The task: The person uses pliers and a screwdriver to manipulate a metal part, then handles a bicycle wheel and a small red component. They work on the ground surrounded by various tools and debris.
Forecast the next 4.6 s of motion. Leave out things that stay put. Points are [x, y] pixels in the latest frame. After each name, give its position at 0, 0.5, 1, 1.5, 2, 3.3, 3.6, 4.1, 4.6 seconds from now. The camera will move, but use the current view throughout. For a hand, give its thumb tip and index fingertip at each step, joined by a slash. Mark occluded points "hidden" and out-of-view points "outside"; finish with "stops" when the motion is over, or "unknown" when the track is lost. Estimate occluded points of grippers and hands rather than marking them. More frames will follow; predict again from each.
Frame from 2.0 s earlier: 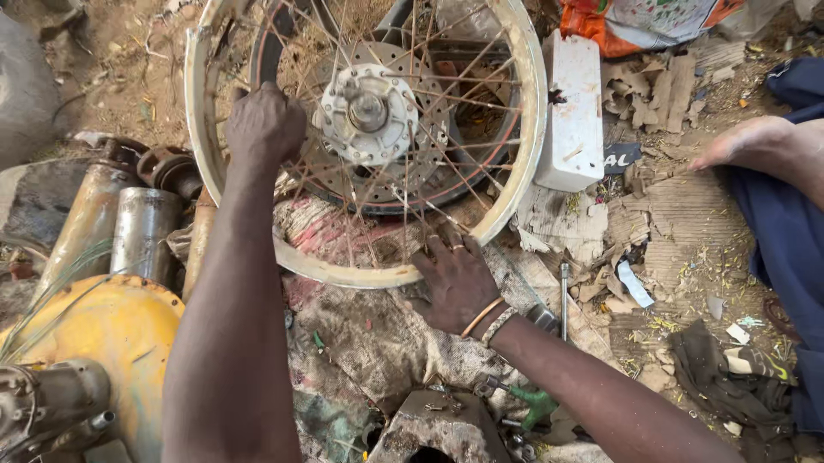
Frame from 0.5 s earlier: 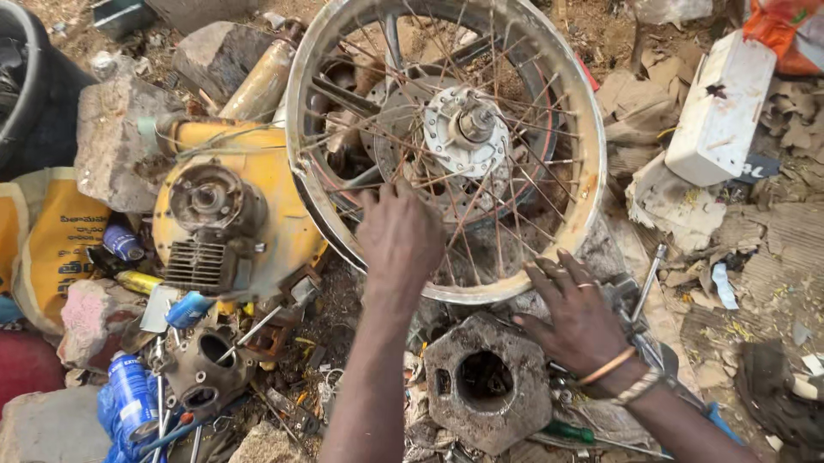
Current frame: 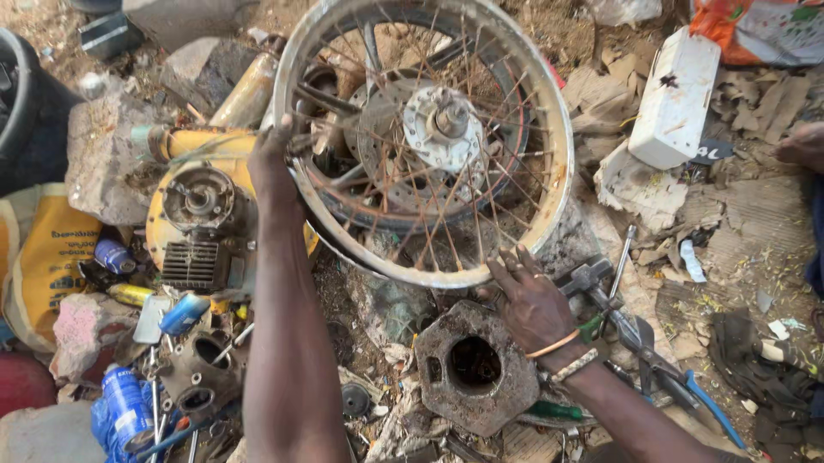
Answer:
rusty wire-spoked wheel: [431, 139] [504, 149] [652, 138] [621, 176] [656, 179] outside [766, 253] [753, 240] [661, 216]
dark alloy wheel with brake disc: [399, 148] [361, 89] [461, 123] [464, 118] [495, 95] [417, 48] [427, 52] stops
left hand: [287, 122]/[295, 118] [494, 214]/[403, 164] [706, 292]/[573, 219] [452, 110]/[425, 69] [532, 21]/outside [483, 70]/[486, 60] [584, 195]/[570, 167] [560, 167]/[544, 188] [520, 155]/[510, 149]
right hand: [485, 295]/[495, 263] [556, 317]/[543, 289] [659, 75]/outside [613, 78]/outside [664, 70]/outside outside outside outside [630, 386]/outside

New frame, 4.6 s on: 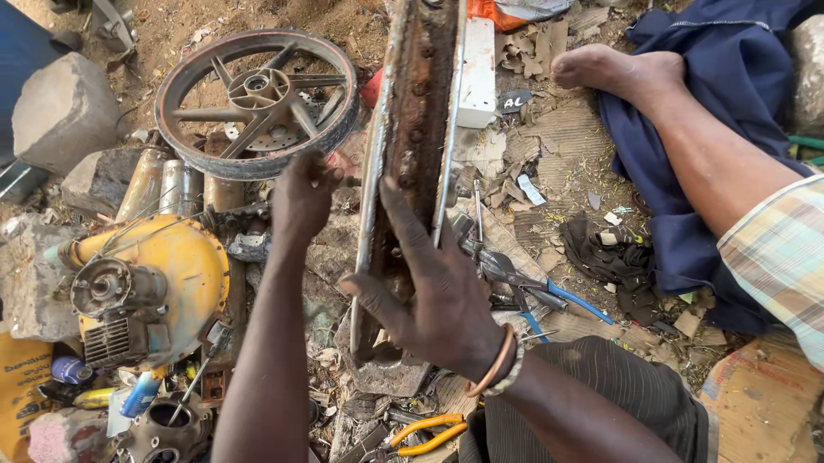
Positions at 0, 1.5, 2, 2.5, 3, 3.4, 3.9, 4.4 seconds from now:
rusty wire-spoked wheel: [409, 167] [379, 188] [373, 190] [373, 195] [341, 195] [360, 196] [354, 194] [351, 195]
left hand: [333, 158]/[330, 156] [411, 122]/[347, 45] [394, 113]/[341, 74] [392, 113]/[345, 81] [293, 119]/[268, 85] [333, 105]/[318, 105] [331, 109]/[301, 82] [333, 109]/[297, 71]
right hand: [347, 290]/[394, 180] [436, 188]/[445, 161] [444, 185]/[457, 160] [451, 178]/[459, 163] [426, 188]/[448, 164] [446, 197]/[460, 159] [451, 192]/[446, 192] [468, 200]/[470, 169]

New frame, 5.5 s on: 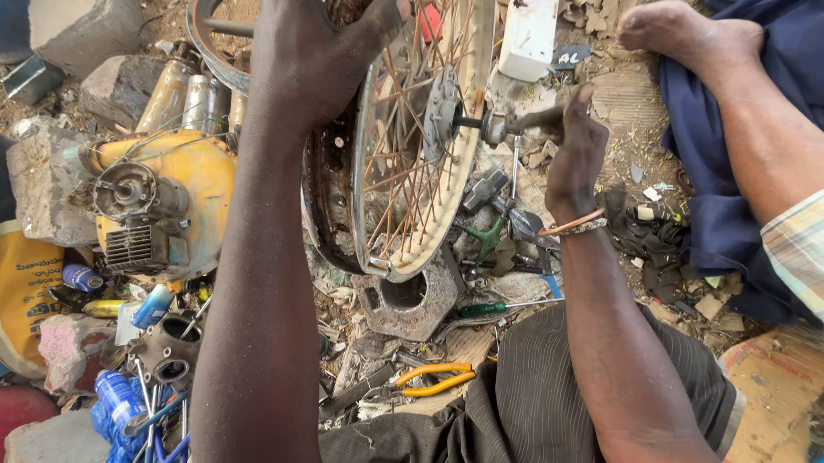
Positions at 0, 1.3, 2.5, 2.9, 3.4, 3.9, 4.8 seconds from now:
rusty wire-spoked wheel: [402, 118] [401, 118] [430, 106] [386, 167] [360, 232] [283, 280] [63, 428]
left hand: [394, 15]/outside [400, 12]/outside [431, 226]/[339, 135] [317, 338]/[238, 282] [282, 364]/[275, 357] [192, 362]/[170, 355] [330, 356]/[275, 345]
right hand: [572, 98]/[522, 123] [501, 116]/[493, 118] [548, 131]/[532, 124] [498, 159]/[512, 115] [508, 153]/[500, 91] [353, 257]/[357, 175] [43, 448]/outside

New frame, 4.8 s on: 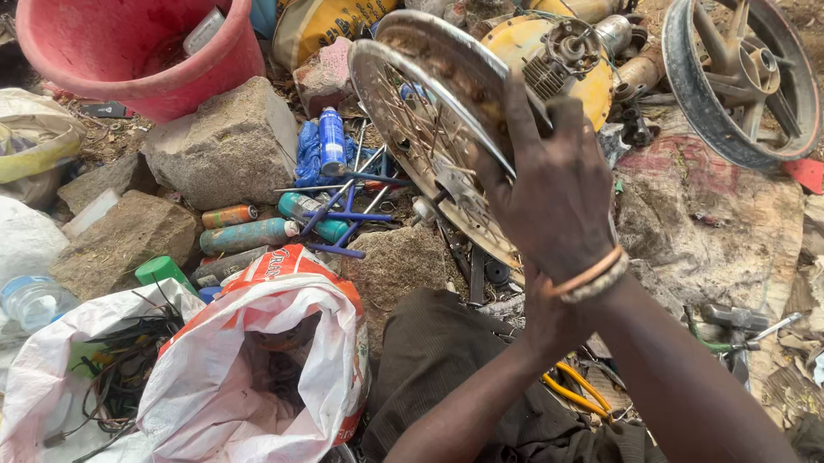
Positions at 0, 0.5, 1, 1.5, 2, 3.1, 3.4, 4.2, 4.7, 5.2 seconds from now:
rusty wire-spoked wheel: [457, 148] [518, 171] [554, 188] [520, 183] [551, 13] [480, 43] [465, 49] [461, 63] [473, 47] [463, 44]
left hand: [621, 307]/[611, 260] [447, 210]/[438, 188] [478, 260]/[489, 259] [535, 287]/[532, 277] [450, 183]/[453, 177] [346, 17]/[339, 14] [373, 37]/[361, 22] unknown
right hand: [479, 153]/[522, 73] [580, 196]/[650, 133] [617, 256]/[687, 216] [592, 244]/[647, 197] [614, 77]/[686, 16] unknown

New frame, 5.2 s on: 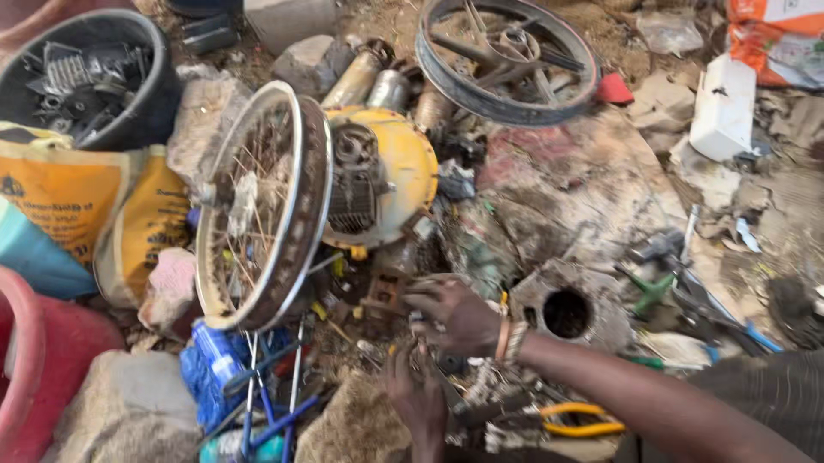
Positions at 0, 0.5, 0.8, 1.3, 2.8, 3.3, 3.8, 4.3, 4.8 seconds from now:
dark alloy wheel with brake disc: [509, 54] [509, 54] [510, 62] [539, 27] [624, 165] [718, 216] [773, 147] [594, 171] [606, 308]
left hand: [415, 344]/[402, 337] [492, 329]/[467, 318] [498, 340]/[474, 330] [501, 334]/[476, 323] [653, 286]/[577, 224] [718, 337]/[672, 269] [675, 188]/[684, 90] [479, 260]/[455, 238] [483, 370]/[480, 331]
right hand: [415, 318]/[409, 286] [512, 167]/[522, 144] [486, 117]/[498, 98] [545, 4]/[561, 5] outside [733, 98]/[714, 83] outside [712, 149]/[748, 93] [693, 367]/[737, 324]

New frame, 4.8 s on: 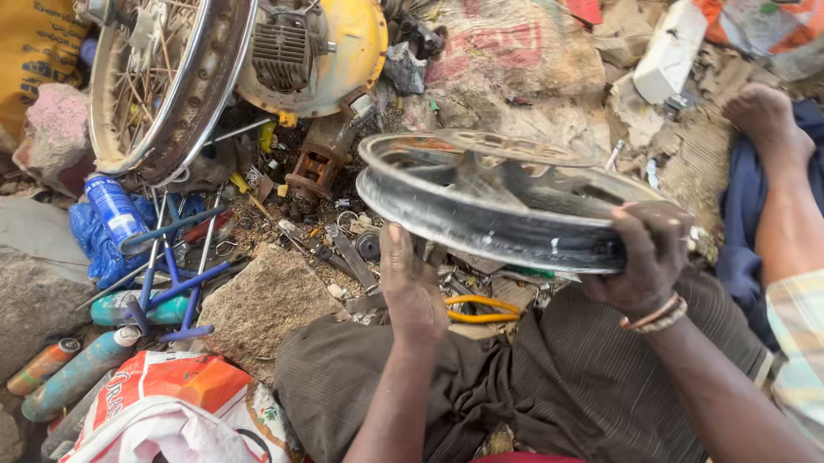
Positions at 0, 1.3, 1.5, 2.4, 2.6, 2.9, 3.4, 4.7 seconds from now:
dark alloy wheel with brake disc: [515, 199] [466, 239] [469, 253] [498, 224] stops
small red component: [518, 100] [518, 100] [514, 104] [564, 236] [576, 251] [569, 247] [562, 252] [544, 241]
left hand: [390, 233]/[396, 204] [368, 274]/[342, 265] [366, 284]/[341, 278] [548, 251]/[548, 220] [564, 270]/[564, 248] [547, 240]/[536, 234] [554, 257]/[542, 244] [452, 238]/[418, 209]
right hand: [572, 250]/[615, 210] [542, 110]/[541, 97] [515, 117]/[509, 97] [568, 235]/[564, 211] [573, 253]/[573, 231] [577, 247]/[576, 227] [546, 257]/[549, 225] [554, 242]/[529, 217]

